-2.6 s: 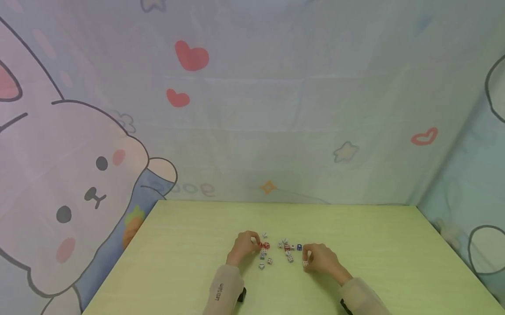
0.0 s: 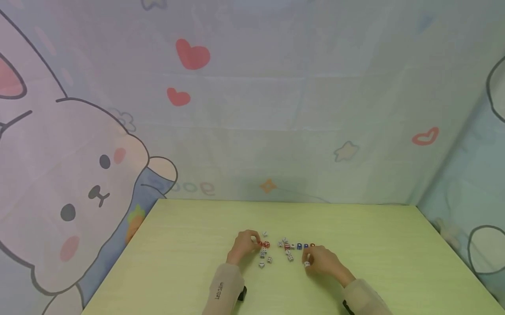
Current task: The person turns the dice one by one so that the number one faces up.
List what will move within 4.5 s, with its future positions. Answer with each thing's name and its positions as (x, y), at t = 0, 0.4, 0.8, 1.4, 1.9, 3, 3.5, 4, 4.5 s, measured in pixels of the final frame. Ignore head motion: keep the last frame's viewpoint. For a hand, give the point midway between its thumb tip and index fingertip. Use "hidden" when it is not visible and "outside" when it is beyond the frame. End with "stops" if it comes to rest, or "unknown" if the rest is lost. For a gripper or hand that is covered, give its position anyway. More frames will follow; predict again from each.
white die: (306, 263) (305, 262) (305, 262) (305, 262) (316, 256) (320, 246) hidden hidden hidden
right hand: (300, 259) (299, 258) (299, 258) (299, 258) (310, 252) (314, 242) (310, 238) (290, 238) (282, 240)

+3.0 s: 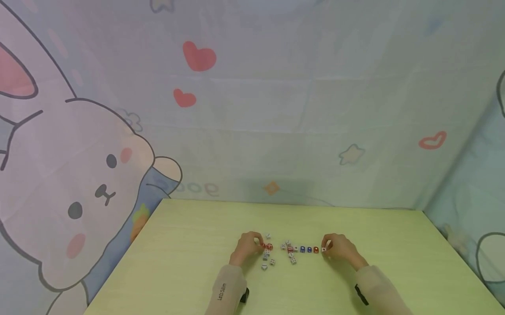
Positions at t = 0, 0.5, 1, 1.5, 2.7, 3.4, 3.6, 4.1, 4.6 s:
right hand: (317, 246) (313, 241) (293, 240) (285, 242) stops

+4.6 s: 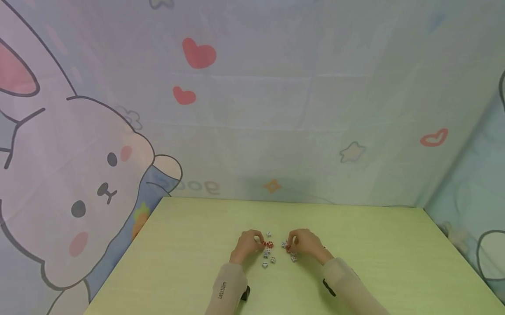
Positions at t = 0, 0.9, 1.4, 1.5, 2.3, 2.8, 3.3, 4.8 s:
right hand: (285, 242) (284, 244) (286, 240) (285, 239) (286, 240) (284, 240) (299, 230) (292, 243)

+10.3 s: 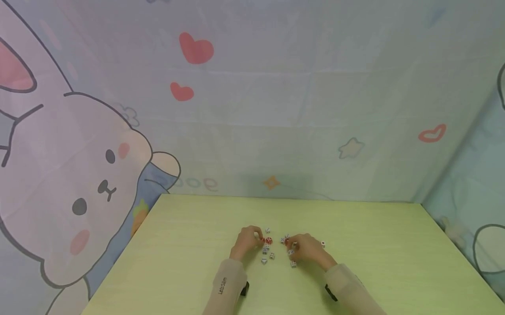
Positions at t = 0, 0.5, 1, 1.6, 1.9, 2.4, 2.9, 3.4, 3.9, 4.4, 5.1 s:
white die: (290, 252) (293, 252) (297, 252) (319, 250) (323, 250) stops
right hand: (285, 248) (286, 248) (291, 247) (313, 245) (316, 246) stops

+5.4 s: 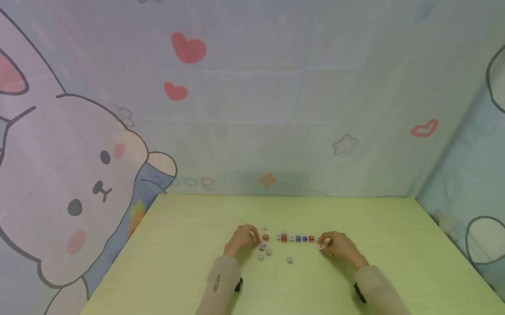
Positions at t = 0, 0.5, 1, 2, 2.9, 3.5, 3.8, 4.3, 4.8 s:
red die: (258, 242) (259, 241) (255, 240) (255, 242) (298, 240) (314, 245) stops
left hand: (257, 237) (257, 237) (253, 236) (254, 238) (296, 235) (307, 241) (308, 242) (307, 241) (280, 231)

